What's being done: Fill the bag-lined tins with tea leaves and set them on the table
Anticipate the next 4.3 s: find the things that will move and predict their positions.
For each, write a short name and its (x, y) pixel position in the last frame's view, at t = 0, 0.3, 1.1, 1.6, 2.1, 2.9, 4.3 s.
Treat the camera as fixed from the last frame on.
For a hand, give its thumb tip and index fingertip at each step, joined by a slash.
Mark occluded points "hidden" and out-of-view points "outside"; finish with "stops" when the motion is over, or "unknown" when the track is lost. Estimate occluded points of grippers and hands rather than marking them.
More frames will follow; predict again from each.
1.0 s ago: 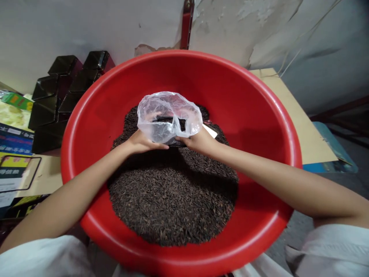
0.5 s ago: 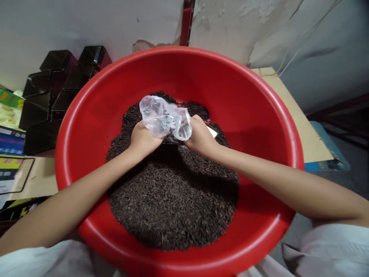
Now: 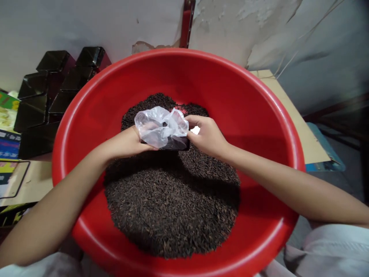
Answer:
red and black tea tin: (167, 144) (170, 141) (169, 144) (169, 143) (167, 140) (175, 131) (167, 134)
translucent plastic liner bag: (163, 128) (167, 128) (169, 128) (168, 132) (169, 132) (176, 126) (164, 126)
black and gold tin lid: (195, 130) (195, 130) (195, 130) (195, 130) (199, 131) (203, 133) (178, 112)
left hand: (161, 147)/(166, 131) (168, 138)/(166, 138) (171, 135)/(162, 115) (168, 133)/(164, 127) (176, 148)/(173, 122) (172, 143)/(174, 123) (168, 147)/(152, 102)
right hand: (181, 131)/(177, 131) (171, 136)/(174, 129) (179, 133)/(171, 131) (176, 130)/(176, 120) (173, 153)/(168, 125) (200, 132)/(204, 126) (187, 124)/(191, 125)

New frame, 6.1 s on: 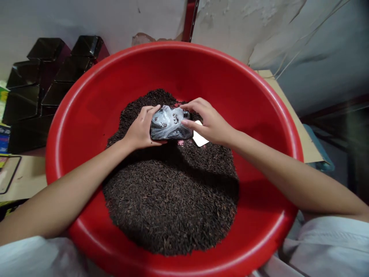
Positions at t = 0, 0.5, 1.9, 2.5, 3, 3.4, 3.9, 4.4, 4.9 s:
red and black tea tin: (172, 131) (172, 130) (166, 130) (168, 130) (174, 137) (173, 138) (174, 139) (174, 138) (175, 131)
translucent plastic liner bag: (170, 122) (170, 119) (173, 113) (181, 112) (177, 122) (172, 131) (174, 129) (174, 134) (177, 127)
left hand: (165, 143)/(163, 106) (166, 144)/(160, 102) (167, 143)/(159, 101) (170, 139)/(163, 106) (172, 137)/(172, 121) (169, 135)/(170, 134) (173, 134)/(167, 128) (177, 149)/(177, 123) (173, 128)/(171, 122)
right hand: (181, 122)/(178, 109) (180, 122)/(186, 123) (169, 130)/(173, 113) (191, 123)/(210, 84) (182, 128)/(177, 126) (177, 134)/(176, 140) (180, 129)/(177, 133) (177, 128)/(180, 130) (191, 143)/(205, 124)

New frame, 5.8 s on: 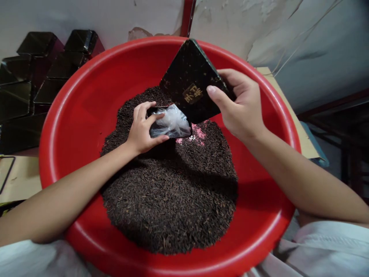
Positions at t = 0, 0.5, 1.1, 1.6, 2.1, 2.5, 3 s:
red and black tea tin: (171, 129) (171, 132) (169, 133) (168, 137) (172, 139) (176, 144) (266, 140)
black and gold tin lid: (195, 83) (171, 119) (168, 119) (168, 124) (171, 126) (179, 138) (353, 147)
left hand: (170, 137)/(165, 116) (167, 144)/(150, 101) (157, 114)/(153, 103) (161, 117)/(148, 105) (178, 131)/(166, 112) (176, 149)/(176, 111) unknown
right hand: (202, 92)/(200, 83) (176, 109)/(171, 104) (171, 104)/(177, 103) (173, 106)/(173, 113) (174, 111)/(175, 114) (182, 157)/(172, 119) (258, 162)/(341, 76)

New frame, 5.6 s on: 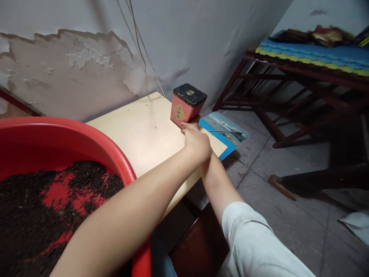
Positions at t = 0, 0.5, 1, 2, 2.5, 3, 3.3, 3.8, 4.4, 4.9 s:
red and black tea tin: hidden hidden hidden hidden hidden hidden hidden hidden outside (14, 252)

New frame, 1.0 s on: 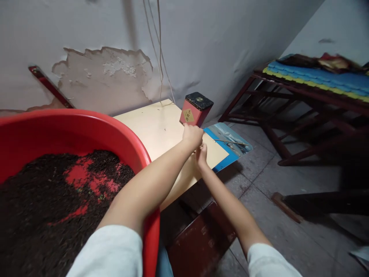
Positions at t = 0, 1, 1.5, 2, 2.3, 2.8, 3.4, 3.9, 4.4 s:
red and black tea tin: hidden hidden hidden hidden hidden hidden (25, 219) (44, 213) (38, 212)
black and gold tin lid: hidden hidden hidden hidden hidden hidden (1, 230) outside outside
left hand: (201, 139)/(197, 136) outside unknown
right hand: (196, 139)/(195, 140) outside/(40, 259) outside unknown

